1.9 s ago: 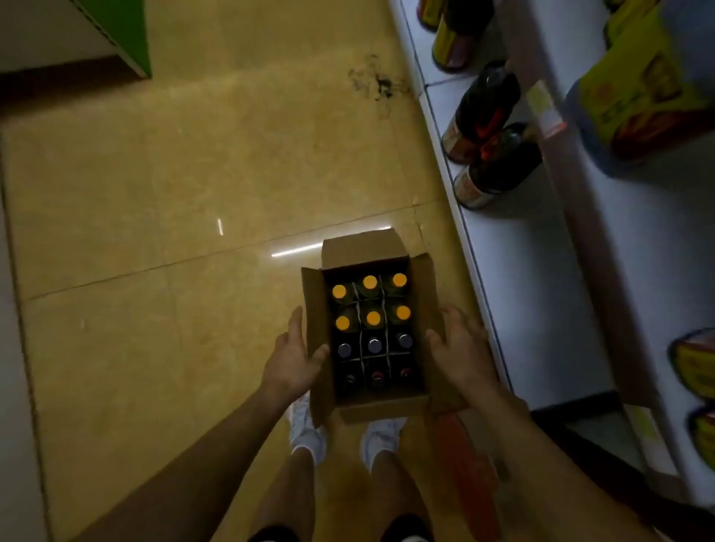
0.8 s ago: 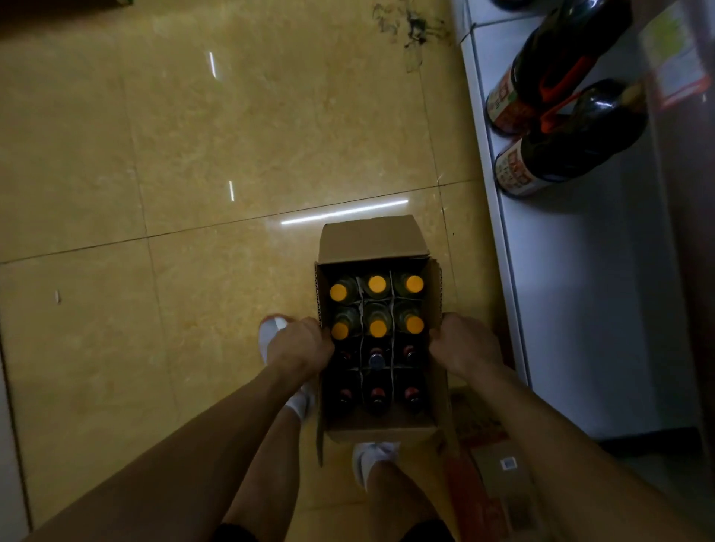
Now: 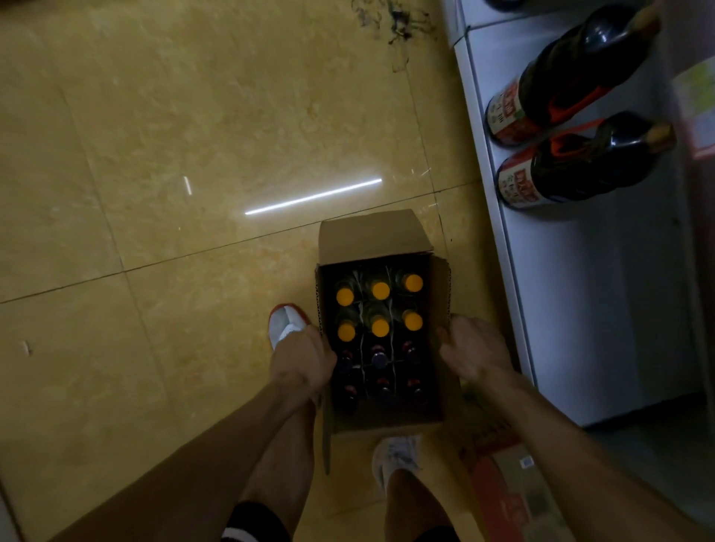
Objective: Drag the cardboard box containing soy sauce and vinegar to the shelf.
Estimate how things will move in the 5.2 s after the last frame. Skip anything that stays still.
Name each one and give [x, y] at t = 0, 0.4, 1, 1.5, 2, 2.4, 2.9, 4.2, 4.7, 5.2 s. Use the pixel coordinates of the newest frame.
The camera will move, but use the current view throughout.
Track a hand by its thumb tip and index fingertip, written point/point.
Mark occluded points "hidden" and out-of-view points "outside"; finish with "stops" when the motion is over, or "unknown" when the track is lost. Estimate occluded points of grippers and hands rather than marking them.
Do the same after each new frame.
open cardboard box: [381, 333] [356, 280] [343, 213] [334, 157] [307, 96] [296, 48] outside outside outside outside
dark soy sauce bottle with red neck label: [413, 387] [388, 335] [384, 268] [379, 208] [343, 143] [341, 85] [332, 7] outside outside outside
dark soy sauce bottle with red neck label: [383, 388] [358, 338] [348, 278] [344, 223] [312, 162] [308, 116] [302, 54] outside outside outside
dark soy sauce bottle with red neck label: [350, 392] [324, 342] [313, 279] [305, 229] [272, 165] [270, 122] [263, 59] outside outside outside
left hand: [322, 337]/[315, 342] [294, 279]/[285, 286] [279, 206]/[270, 216] [267, 142]/[254, 152] [236, 71]/[225, 83] [222, 20]/[211, 37] outside outside outside outside
right hand: [446, 331]/[451, 350] [418, 269]/[424, 287] [416, 200]/[424, 208] [401, 130]/[409, 131] [369, 55]/[381, 69] outside/[372, 2] outside outside outside outside

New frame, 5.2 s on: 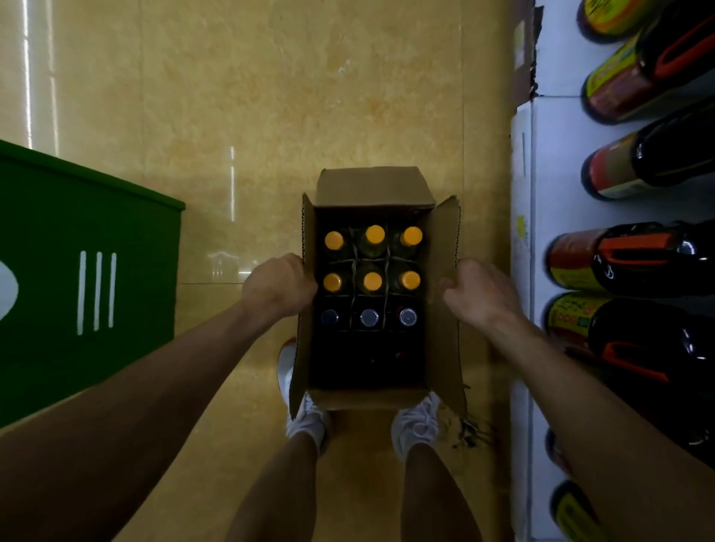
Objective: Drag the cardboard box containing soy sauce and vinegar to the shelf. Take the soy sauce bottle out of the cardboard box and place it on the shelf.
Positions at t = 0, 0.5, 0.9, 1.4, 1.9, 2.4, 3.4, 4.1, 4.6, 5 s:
dark soy sauce bottle with red neck label: [407, 358] [420, 366] [418, 372] [415, 379] [412, 386] [433, 386] hidden hidden hidden hidden
left hand: [307, 274]/[296, 281] [303, 280]/[279, 246] [356, 344]/[346, 312] [373, 364]/[376, 339] [389, 389]/[382, 334] [430, 397]/[425, 342] unknown
right hand: [445, 281]/[454, 291] [462, 276]/[463, 245] [409, 366]/[397, 339] [404, 373]/[399, 343] [404, 382]/[413, 364] [429, 397]/[430, 360] unknown

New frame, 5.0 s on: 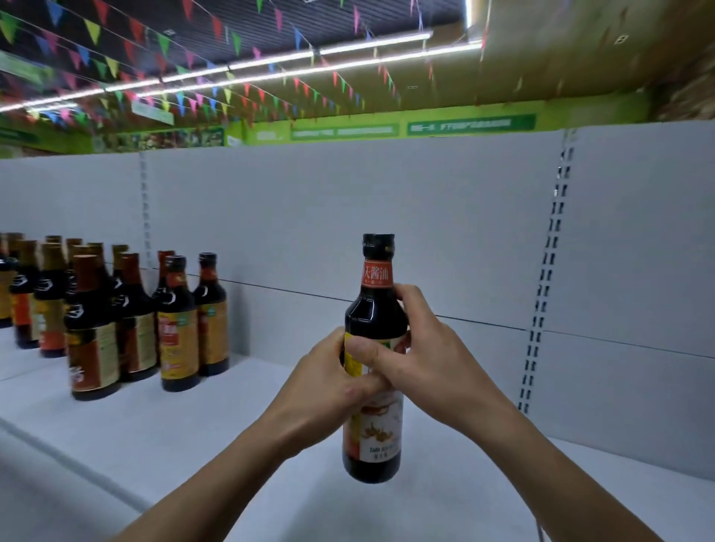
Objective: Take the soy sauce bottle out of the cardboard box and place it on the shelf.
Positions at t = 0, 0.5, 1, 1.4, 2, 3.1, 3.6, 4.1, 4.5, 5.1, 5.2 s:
dark soy sauce bottle with red neck label: [374, 360] [434, 372] [452, 380] [470, 375] [484, 368] [489, 368] [488, 368] [488, 368] hidden hidden hidden
left hand: [396, 376]/[387, 344] [454, 391]/[444, 343] [464, 403]/[464, 361] [481, 398]/[479, 358] [494, 406]/[483, 365] [492, 410]/[487, 366] [492, 398]/[447, 336] [319, 372]/[289, 330] outside outside outside
right hand: [352, 340]/[371, 293] [411, 349]/[436, 308] [427, 361]/[454, 326] [448, 360]/[478, 327] [456, 353]/[495, 320] [479, 394]/[493, 373] [479, 389]/[484, 399] [313, 376]/[305, 378] outside outside outside

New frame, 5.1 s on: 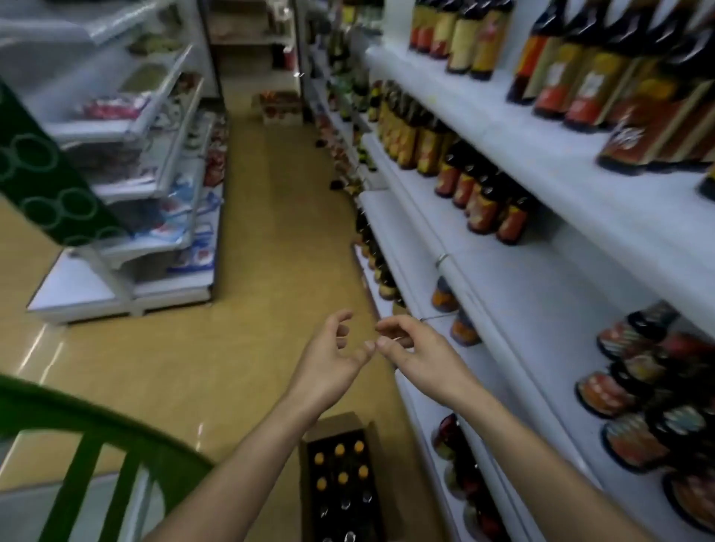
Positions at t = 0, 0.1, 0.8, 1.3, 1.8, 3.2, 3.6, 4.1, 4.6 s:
dark soy sauce bottle with red neck label: [350, 536] [350, 536] [350, 536] [350, 536] [352, 534] [340, 437] [349, 347] [494, 248] outside
left hand: [373, 337]/[352, 305] [348, 362]/[330, 334] [343, 477]/[330, 461] outside/[332, 528] [353, 534]/[344, 513] [355, 453]/[341, 427] [368, 355]/[353, 332] [542, 246]/[512, 206] outside
right hand: [379, 336]/[375, 324] [356, 359]/[353, 349] [348, 466]/[345, 462] [358, 534]/[344, 524] outside/[342, 531] [332, 433]/[337, 427] [335, 328]/[342, 322] [499, 174]/[496, 169] outside

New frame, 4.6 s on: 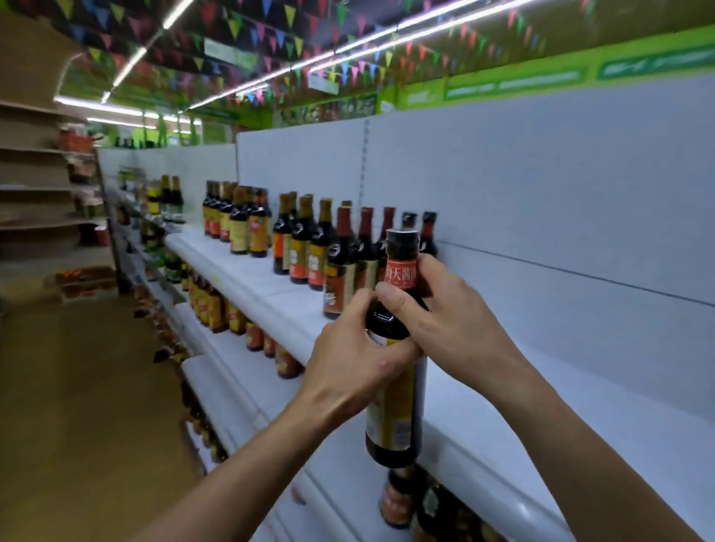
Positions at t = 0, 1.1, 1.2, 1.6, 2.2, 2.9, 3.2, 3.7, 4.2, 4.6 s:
dark soy sauce bottle with red neck label: [397, 350] [700, 364] [699, 361] [704, 359] outside outside outside outside stops
left hand: [426, 329]/[407, 301] outside/[690, 333] outside/[693, 329] outside outside outside outside outside stops
right hand: [380, 284]/[385, 276] [688, 309]/[706, 304] [686, 314]/[708, 299] [695, 321]/outside outside outside outside outside outside outside

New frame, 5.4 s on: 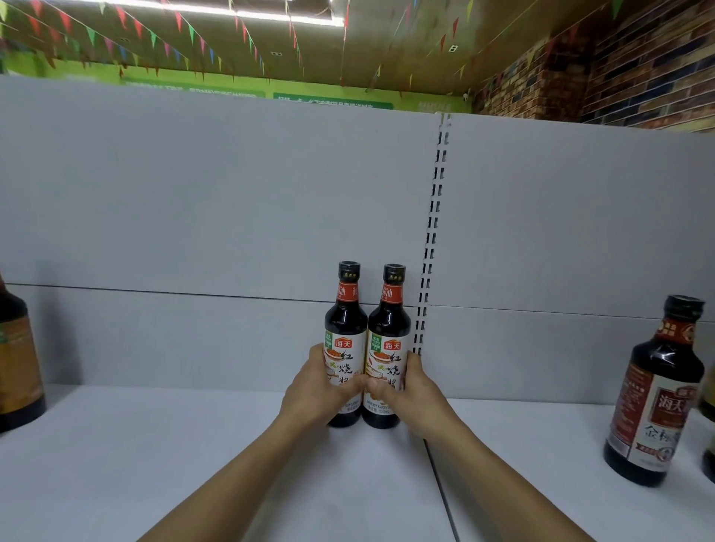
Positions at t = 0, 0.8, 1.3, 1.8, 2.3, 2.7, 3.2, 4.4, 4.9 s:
dark soy sauce bottle with red neck label: [387, 349] [375, 359] [375, 359] hidden hidden hidden hidden hidden hidden
left hand: [370, 376]/[339, 348] [257, 355]/[215, 305] outside unknown
right hand: [361, 379]/[386, 354] [251, 349]/[272, 300] outside unknown

